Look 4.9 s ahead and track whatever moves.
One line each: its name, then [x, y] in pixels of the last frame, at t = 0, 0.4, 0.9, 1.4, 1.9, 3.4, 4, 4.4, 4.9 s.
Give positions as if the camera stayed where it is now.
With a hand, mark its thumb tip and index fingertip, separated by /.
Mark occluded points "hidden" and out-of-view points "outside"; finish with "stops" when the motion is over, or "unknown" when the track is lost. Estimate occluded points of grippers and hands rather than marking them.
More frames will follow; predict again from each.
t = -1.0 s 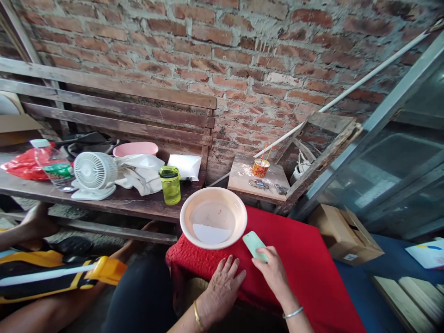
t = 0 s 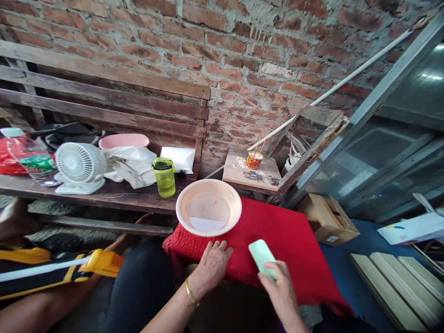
light green scrub brush: [263, 258] [306, 281] [297, 280] [273, 277] [296, 269] [287, 240] [271, 227] [270, 220] [326, 243]
left hand: [222, 256]/[230, 254] [223, 255]/[231, 255] [226, 256]/[234, 256] [227, 257]/[233, 257] [225, 253]/[229, 254] [222, 256]/[226, 256] [223, 256]/[228, 256] [230, 258]/[233, 247] [225, 247]/[228, 241]
right hand: [262, 272]/[263, 269] [301, 286]/[303, 287] [296, 295]/[297, 292] [278, 293]/[277, 287] [294, 279]/[295, 279] [278, 242]/[281, 242] [264, 232]/[267, 232] [268, 226]/[269, 224] [321, 247]/[321, 248]

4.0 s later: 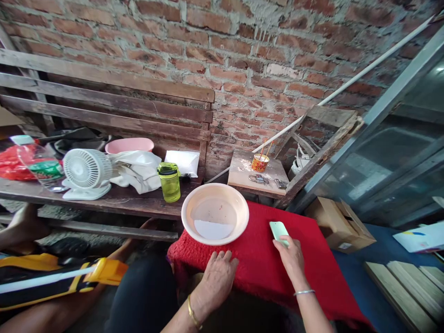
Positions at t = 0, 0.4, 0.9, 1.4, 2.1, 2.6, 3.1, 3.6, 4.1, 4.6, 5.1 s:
light green scrub brush: [280, 233] [279, 225] [340, 252] [321, 240] [326, 235] [327, 243] [331, 247] [335, 253] [337, 248] [322, 252] [300, 232]
left hand: [231, 265]/[235, 265] [238, 266]/[241, 255] [232, 254]/[235, 247] [230, 250]/[231, 246] [227, 252]/[229, 244] [228, 252]/[229, 245] [227, 252]/[229, 246] [230, 252]/[231, 246] [233, 252]/[236, 246] stops
right hand: [273, 239]/[275, 238] [276, 232]/[277, 230] [335, 256]/[334, 256] [320, 246]/[319, 243] [322, 239]/[321, 236] [329, 239]/[324, 241] unknown

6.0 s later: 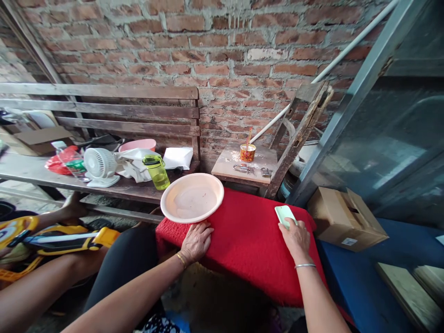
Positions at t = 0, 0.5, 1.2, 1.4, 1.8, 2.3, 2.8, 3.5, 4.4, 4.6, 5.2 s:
light green scrub brush: [286, 216] [336, 254] [307, 262] [328, 269] [256, 256] [311, 267] [243, 245] [235, 256] [330, 296] [287, 280] [278, 282]
right hand: [283, 223]/[287, 219] [331, 255]/[334, 257] [305, 269]/[309, 268] [318, 271]/[322, 273] [255, 268]/[260, 260] [298, 269]/[306, 268] [239, 256]/[244, 250] [234, 267]/[238, 262] [315, 295]/[320, 297] [280, 290]/[285, 287] [273, 293]/[277, 289]

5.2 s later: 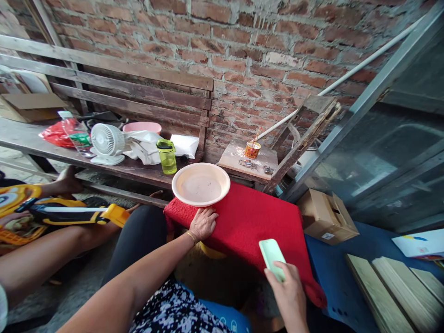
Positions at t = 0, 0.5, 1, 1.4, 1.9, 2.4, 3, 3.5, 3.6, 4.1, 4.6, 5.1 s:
light green scrub brush: [273, 259] [307, 275] [264, 244] [226, 228] [216, 224] [232, 217] [249, 234] [250, 235] [228, 229] [241, 227] [261, 225] [277, 235]
left hand: [213, 220]/[218, 217] [213, 221]/[219, 217] [203, 219]/[214, 213] [180, 194]/[181, 185] [185, 197]/[189, 191] [184, 197]/[191, 193] [202, 204]/[206, 203] [205, 205]/[206, 204] [205, 205]/[206, 204] [205, 205]/[207, 204] [205, 205]/[207, 205] [218, 229]/[221, 228]
right hand: [269, 267]/[272, 265] [303, 279]/[306, 280] [258, 248]/[265, 248] [221, 234]/[226, 236] [213, 232]/[215, 231] [226, 221]/[231, 221] [238, 237]/[244, 240] [242, 237]/[247, 242] [224, 236]/[227, 237] [236, 233]/[239, 235] [253, 226]/[257, 229] [269, 235]/[274, 239]

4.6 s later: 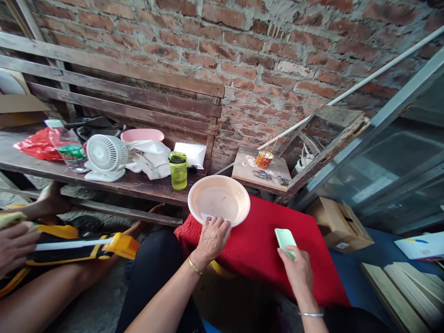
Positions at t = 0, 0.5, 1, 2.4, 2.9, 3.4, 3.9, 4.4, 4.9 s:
light green scrub brush: [286, 243] [302, 253] [297, 249] [296, 239] [296, 239] [296, 239] [293, 238] [250, 214] [262, 203]
left hand: [228, 226]/[229, 226] [245, 255]/[249, 253] [235, 246]/[240, 240] [234, 244]/[239, 240] [233, 244]/[238, 240] [234, 245]/[239, 241] [236, 247]/[240, 241] stops
right hand: [281, 247]/[282, 248] [296, 255]/[300, 258] [294, 255]/[295, 255] unknown

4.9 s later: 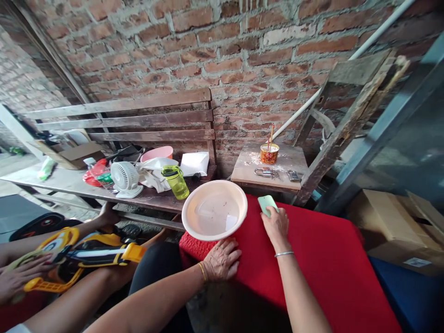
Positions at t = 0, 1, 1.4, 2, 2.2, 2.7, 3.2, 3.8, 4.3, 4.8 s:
light green scrub brush: [268, 206] [274, 214] [404, 262] [337, 234] [390, 254] [380, 248] [382, 250] [328, 237] [309, 233] [336, 244]
right hand: [261, 215]/[263, 209] [274, 223]/[276, 218] [392, 257]/[399, 262] [333, 241]/[335, 238] [378, 252]/[384, 256] [364, 247]/[371, 247] [365, 249]/[371, 249] [324, 245]/[328, 240] [308, 242]/[310, 238] unknown

